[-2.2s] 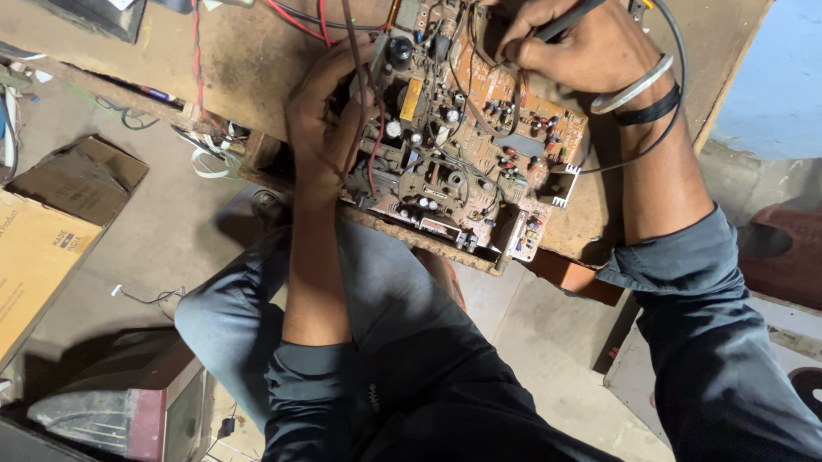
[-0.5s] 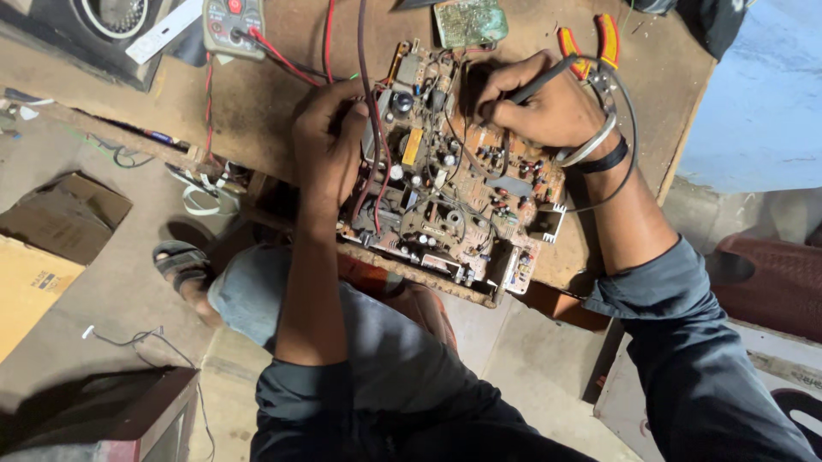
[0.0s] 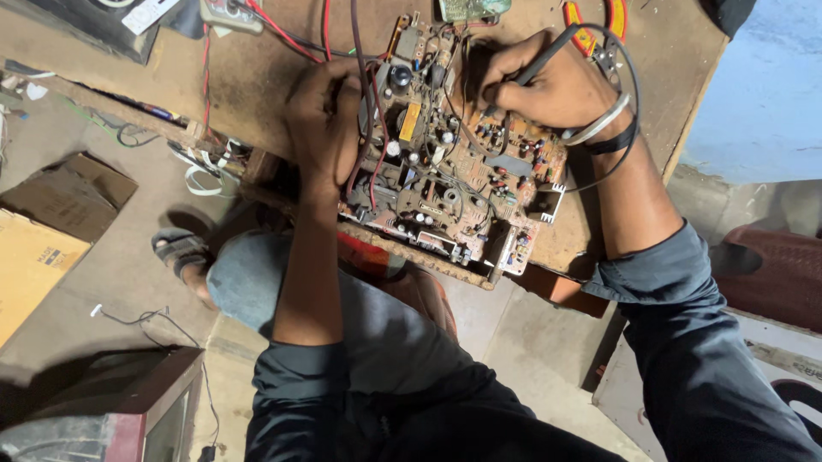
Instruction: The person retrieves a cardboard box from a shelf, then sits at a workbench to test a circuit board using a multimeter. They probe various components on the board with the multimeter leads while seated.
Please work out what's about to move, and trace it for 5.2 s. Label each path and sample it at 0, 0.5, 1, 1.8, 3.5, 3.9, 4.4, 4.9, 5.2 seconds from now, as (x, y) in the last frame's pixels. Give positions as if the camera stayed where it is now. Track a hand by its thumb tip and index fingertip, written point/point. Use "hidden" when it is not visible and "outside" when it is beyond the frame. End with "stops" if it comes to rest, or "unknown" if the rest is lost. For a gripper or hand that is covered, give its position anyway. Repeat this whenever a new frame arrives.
black multimeter probe: (537, 63) (532, 74) (539, 60) (534, 58) (487, 108) (516, 119) (508, 105) (499, 114) (491, 116)
left hand: (351, 81)/(359, 67) (354, 82)/(361, 70) (352, 86)/(361, 71) (372, 89)/(366, 73) (353, 98)/(347, 96) (353, 96)/(352, 95) (352, 91)/(356, 95) stops
right hand: (496, 94)/(489, 99) (492, 106)/(482, 104) (518, 62)/(525, 69) (501, 80)/(510, 85) (494, 112)/(496, 104) (492, 150)/(476, 146) (488, 132)/(469, 130) (475, 138)/(469, 133) (472, 140)/(464, 135)

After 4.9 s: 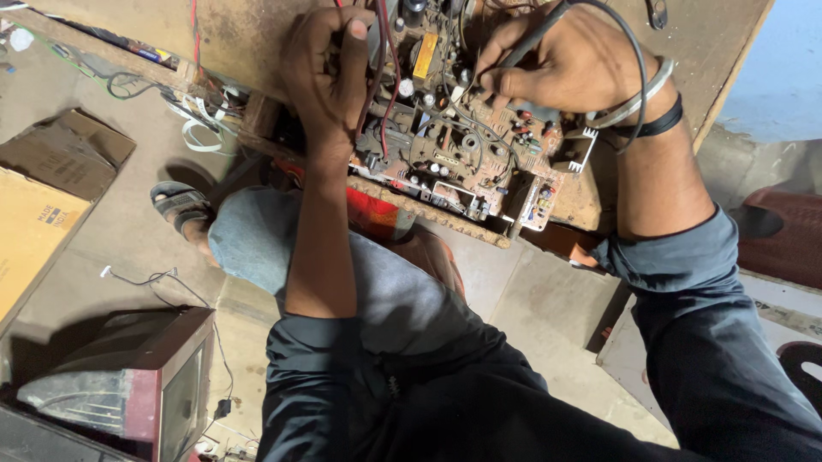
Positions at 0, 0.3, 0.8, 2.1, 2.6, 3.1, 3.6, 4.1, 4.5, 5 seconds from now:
left hand: (354, 24)/(364, 30) (354, 25)/(363, 28) (354, 20)/(359, 24) (349, 22)/(358, 18) (353, 21)/(358, 16) (351, 20)/(361, 17) (350, 21)/(360, 18) (345, 10)/(349, 8) (343, 19)/(348, 20) (338, 24)/(338, 26)
right hand: (495, 78)/(488, 72) (492, 79)/(483, 74) (488, 81)/(480, 70) (497, 82)/(483, 68) (507, 88)/(489, 73) (506, 96)/(491, 84) (505, 96)/(489, 83) (500, 94)/(485, 79) (502, 98)/(485, 85) (498, 106)/(487, 100)

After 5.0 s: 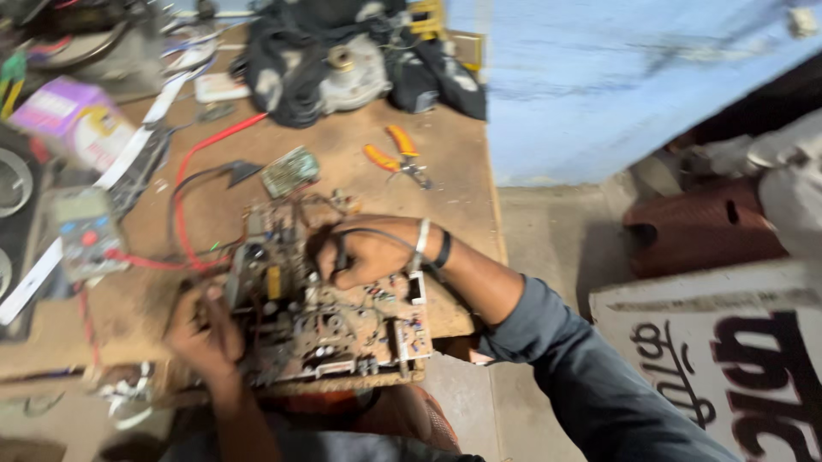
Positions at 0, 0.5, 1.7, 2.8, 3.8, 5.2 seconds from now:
left hand: (212, 284)/(215, 282) (208, 284)/(211, 283) outside/(473, 452) outside outside/(490, 453) outside

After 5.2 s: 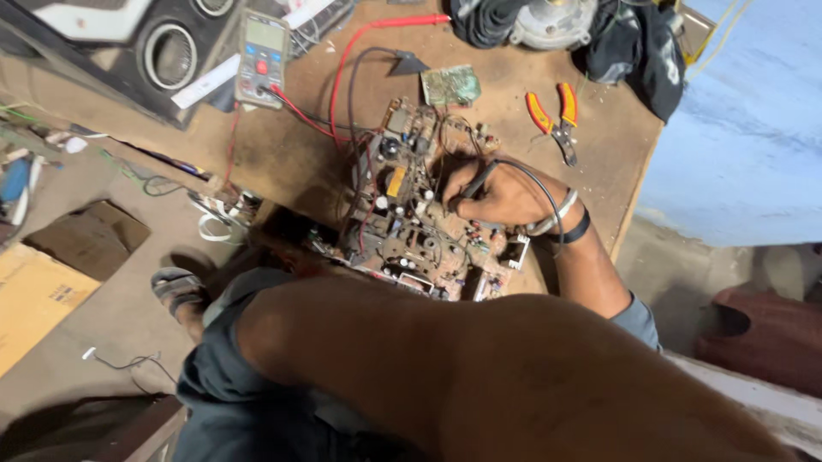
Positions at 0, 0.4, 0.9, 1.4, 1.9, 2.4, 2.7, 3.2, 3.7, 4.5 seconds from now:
black multimeter probe: (475, 184) (478, 183) (481, 191) (491, 191) (496, 183) (520, 128) (532, 116) (521, 117) (519, 118) (518, 124)
left hand: outside outside (696, 455)/(726, 440) (551, 301)/(558, 281) (448, 197)/(443, 177) (463, 206)/(435, 158) (467, 212)/(434, 161) (464, 212)/(435, 164) (467, 211)/(436, 165) (458, 210)/(436, 167)
right hand: (464, 208)/(451, 199) (463, 214)/(452, 206) (467, 222)/(454, 212) (475, 220)/(462, 207) (476, 215)/(461, 205) (490, 145)/(477, 144) (496, 126)/(489, 128) (483, 126)/(483, 122) stops

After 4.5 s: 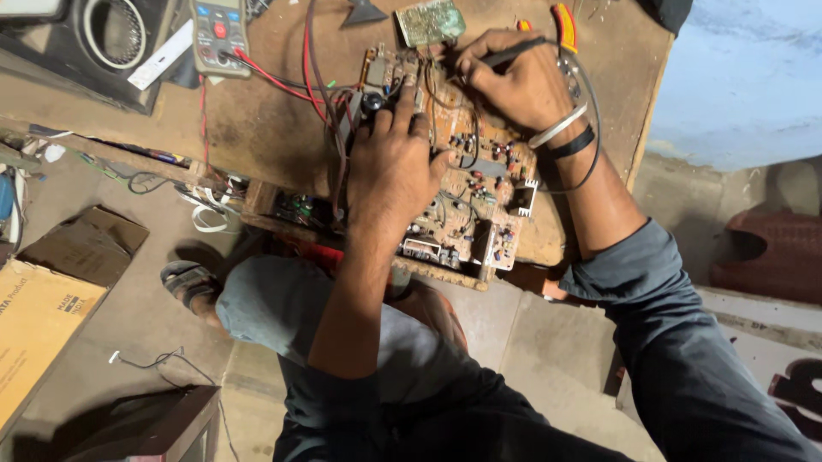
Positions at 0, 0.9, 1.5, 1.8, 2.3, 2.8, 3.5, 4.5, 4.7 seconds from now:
black multimeter probe: (505, 55) (494, 72) (503, 70) (505, 70) (502, 66) (513, 63) (501, 67) (483, 86) (489, 82)
right hand: (467, 65)/(467, 60) (457, 90)/(464, 83) (476, 94)/(478, 93) (475, 95)/(476, 89) (475, 96)/(473, 89) (478, 94)/(473, 95) (467, 96)/(468, 97) (455, 117)/(448, 115) (459, 112)/(455, 110)

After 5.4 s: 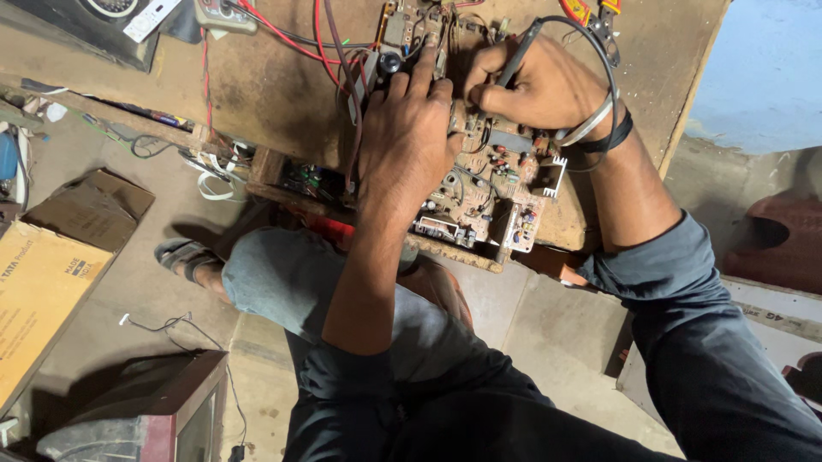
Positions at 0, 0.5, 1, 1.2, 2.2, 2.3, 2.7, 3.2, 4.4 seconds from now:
black multimeter probe: (515, 59) (515, 68) (535, 48) (551, 28) (565, 18) (567, 17) (586, 4) outside (559, 22)
right hand: (479, 97)/(475, 96) (480, 103)/(476, 99) (492, 80)/(485, 78) (505, 61)/(500, 56) (519, 43)/(515, 41) (523, 39)/(518, 39) (528, 8)/(533, 18) outside (515, 2)/(514, 6)

